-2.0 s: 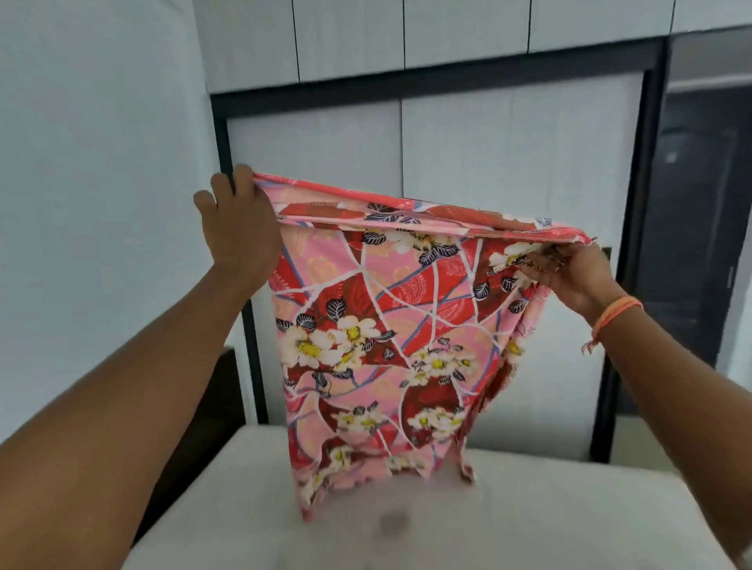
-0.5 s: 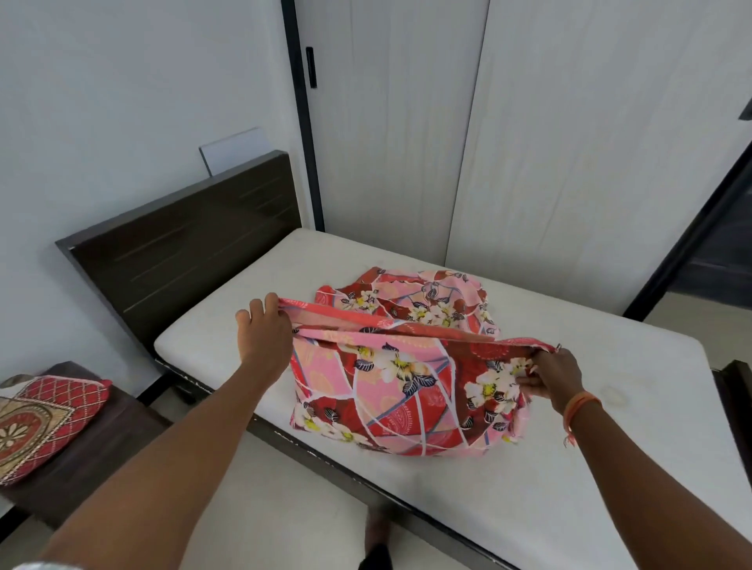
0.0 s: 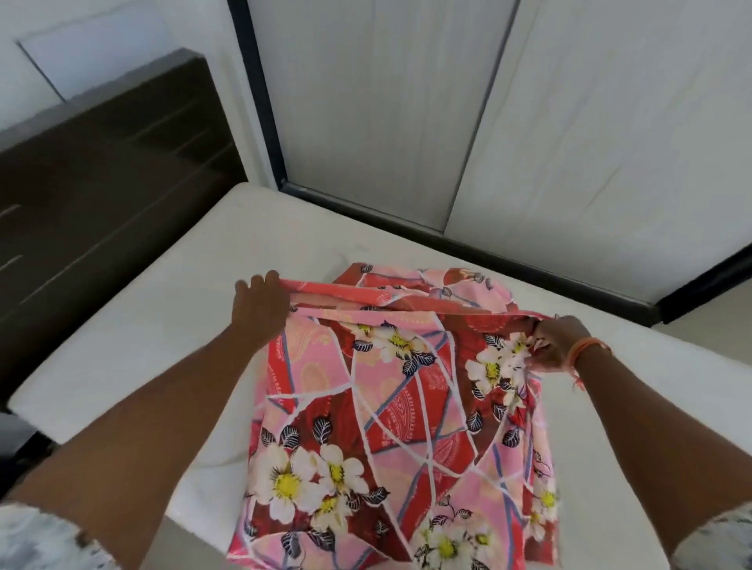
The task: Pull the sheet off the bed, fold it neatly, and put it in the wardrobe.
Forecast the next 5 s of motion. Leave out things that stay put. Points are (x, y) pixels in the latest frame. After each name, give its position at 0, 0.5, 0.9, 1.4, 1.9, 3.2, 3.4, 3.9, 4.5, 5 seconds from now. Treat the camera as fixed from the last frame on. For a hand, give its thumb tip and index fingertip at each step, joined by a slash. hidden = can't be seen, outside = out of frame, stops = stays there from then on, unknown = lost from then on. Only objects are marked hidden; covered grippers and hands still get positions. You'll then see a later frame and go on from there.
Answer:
pink and red floral bedsheet: (399, 417) (394, 372) (393, 373) (395, 382) (410, 465) (448, 444) (447, 438) (402, 449) (418, 431) (417, 420)
left hand: (276, 308)/(273, 297) (331, 354)/(310, 337) (296, 467)/(260, 462) (280, 494)/(272, 508) outside (536, 452)/(539, 458) (523, 438)/(515, 435) (453, 434)/(461, 424) (479, 366)/(468, 345) (455, 335)/(460, 320)
right hand: (527, 329)/(530, 329) (433, 356)/(451, 342) (465, 442)/(504, 447) (505, 498)/(518, 510) outside (546, 523)/(547, 525) (529, 550)/(532, 538) outside (486, 456)/(489, 462) (458, 452)/(467, 453)

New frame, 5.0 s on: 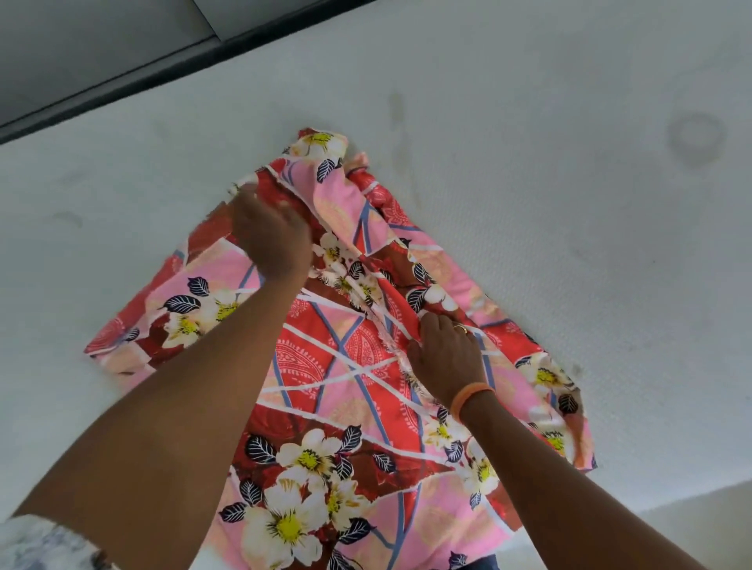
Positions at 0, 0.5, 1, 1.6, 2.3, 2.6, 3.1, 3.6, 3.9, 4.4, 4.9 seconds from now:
pink and red floral bedsheet: (335, 358) (337, 376) (319, 380) (327, 411) (279, 447) (259, 365) (249, 310) (247, 314) (244, 345) (251, 355) (260, 372)
left hand: (293, 203)/(280, 174) (371, 280)/(365, 239) (349, 560)/(299, 538) outside outside (109, 447)/(104, 448) (116, 366)/(90, 395) (114, 401)/(125, 413) (109, 478)/(131, 484) (198, 507)/(200, 510) (216, 528)/(181, 517)
right hand: (412, 340)/(423, 330) (496, 388)/(534, 367) (541, 454)/(582, 429) (564, 454)/(562, 443) (490, 343)/(489, 353) (343, 219)/(359, 220) (299, 192)/(317, 151) (341, 208)/(372, 202) (332, 223)/(368, 226) (378, 278)/(402, 285) (400, 318)/(426, 277)

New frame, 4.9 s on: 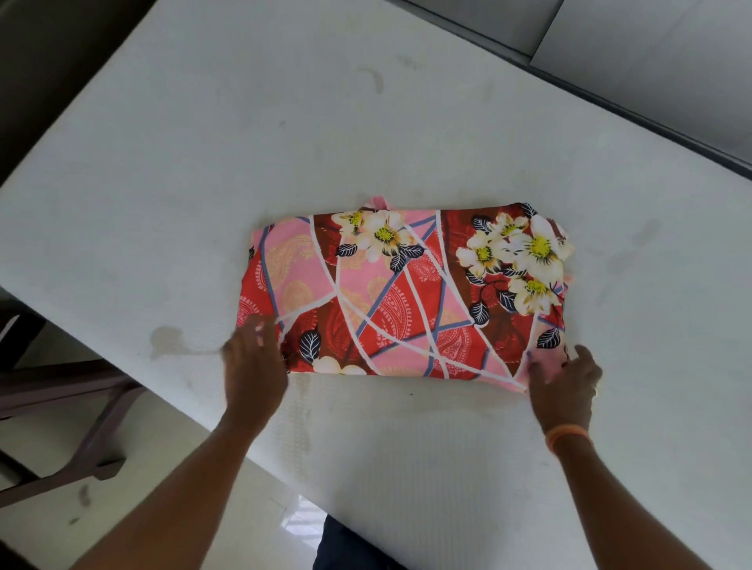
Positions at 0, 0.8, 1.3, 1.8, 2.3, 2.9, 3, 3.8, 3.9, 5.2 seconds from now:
pink and red floral bedsheet: (405, 294) (415, 310) (425, 366) (416, 354) (414, 353) (413, 353) (411, 352) (413, 350) (412, 349) (419, 352)
left hand: (276, 354)/(266, 323) (272, 311)/(294, 294) (293, 294)/(299, 260) (352, 403)/(345, 385) (371, 417)/(364, 426) (364, 390)/(370, 378) (370, 380)/(372, 373) (342, 422)/(350, 410) (341, 421)/(349, 406) (290, 345)/(275, 349)
right hand: (526, 359)/(567, 354) (584, 355)/(571, 335) (543, 296)/(560, 258) (418, 449)/(425, 431) (427, 446)/(420, 458) (422, 470)/(419, 443) (421, 458)/(419, 445) (395, 419)/(400, 415) (420, 409)/(424, 403) (373, 367)/(400, 324)

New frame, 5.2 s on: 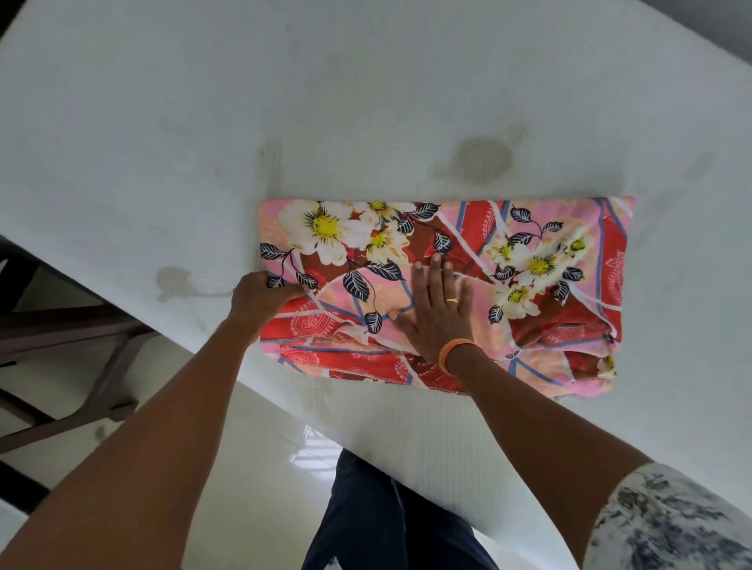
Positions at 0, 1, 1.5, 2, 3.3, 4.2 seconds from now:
pink and red floral bedsheet: (444, 294) (522, 291) (538, 297) (535, 309) hidden hidden
left hand: (308, 285)/(290, 290) (484, 302)/(476, 276) (525, 289)/(458, 276) (512, 310)/(491, 304) unknown
right hand: (396, 309)/(424, 264) (551, 257)/(561, 281) (644, 283)/(620, 310) (588, 297)/(584, 311) unknown

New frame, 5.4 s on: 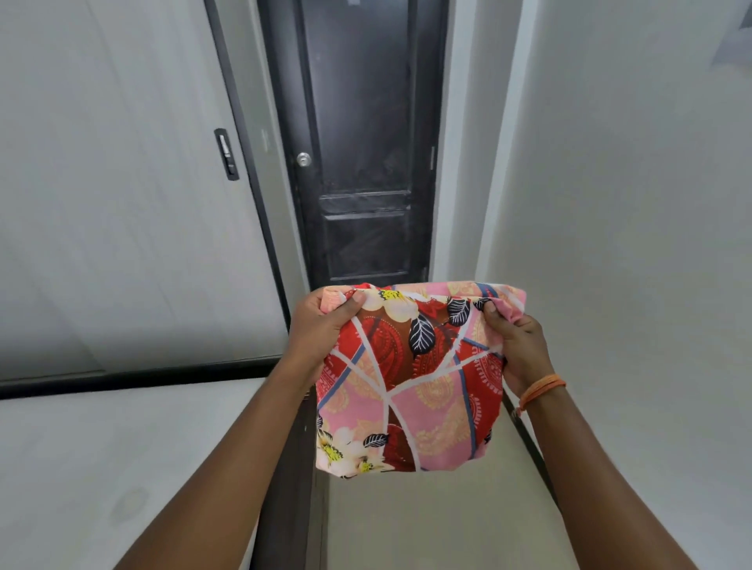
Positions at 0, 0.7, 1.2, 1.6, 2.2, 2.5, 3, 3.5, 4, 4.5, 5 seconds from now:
pink and red floral bedsheet: (411, 376) (347, 290) (280, 253) (234, 247) (101, 258) (33, 267) outside outside outside outside outside
light wood-grain sliding wardrobe door: (35, 335) (35, 335) (35, 335) (35, 335) (35, 335) (35, 335) (35, 335) (35, 335) outside outside outside
left hand: (361, 294)/(354, 296) (305, 227)/(298, 234) (250, 199)/(248, 206) (206, 190)/(203, 197) (47, 202)/(45, 210) outside outside outside outside outside outside
right hand: (484, 308)/(474, 309) (375, 214)/(371, 224) (296, 186)/(294, 193) (238, 179)/(237, 187) (93, 186)/(92, 194) (15, 193)/(14, 201) outside outside outside outside outside

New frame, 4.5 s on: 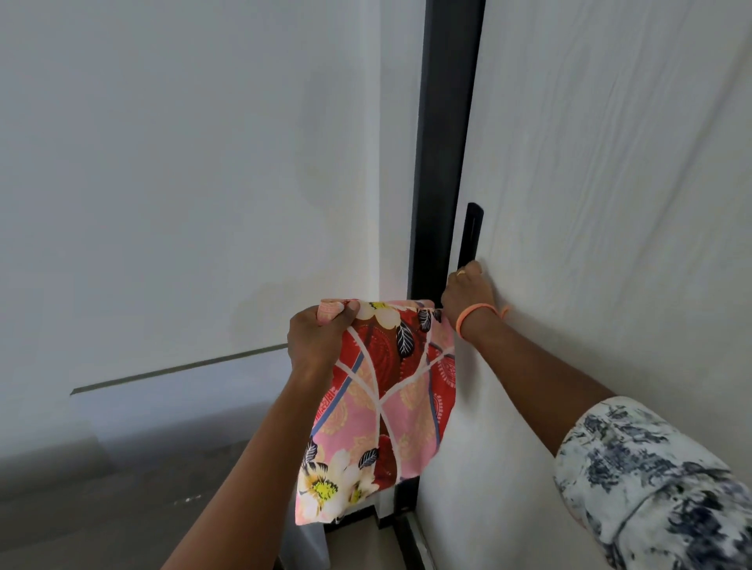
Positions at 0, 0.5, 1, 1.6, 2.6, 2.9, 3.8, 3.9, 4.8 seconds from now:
pink and red floral bedsheet: (378, 402) (395, 364) (420, 369) (568, 329) (574, 295) (581, 301) stops
light wood-grain sliding wardrobe door: (611, 264) (682, 284) outside outside outside outside hidden hidden outside
left hand: (349, 297)/(344, 306) (374, 264)/(368, 267) (441, 260)/(440, 253) (556, 323)/(542, 302) (632, 370)/(650, 351) outside unknown
right hand: (455, 303)/(464, 293) (473, 319)/(483, 325) (426, 319)/(431, 286) (642, 311)/(693, 342) (675, 387)/(709, 395) outside unknown

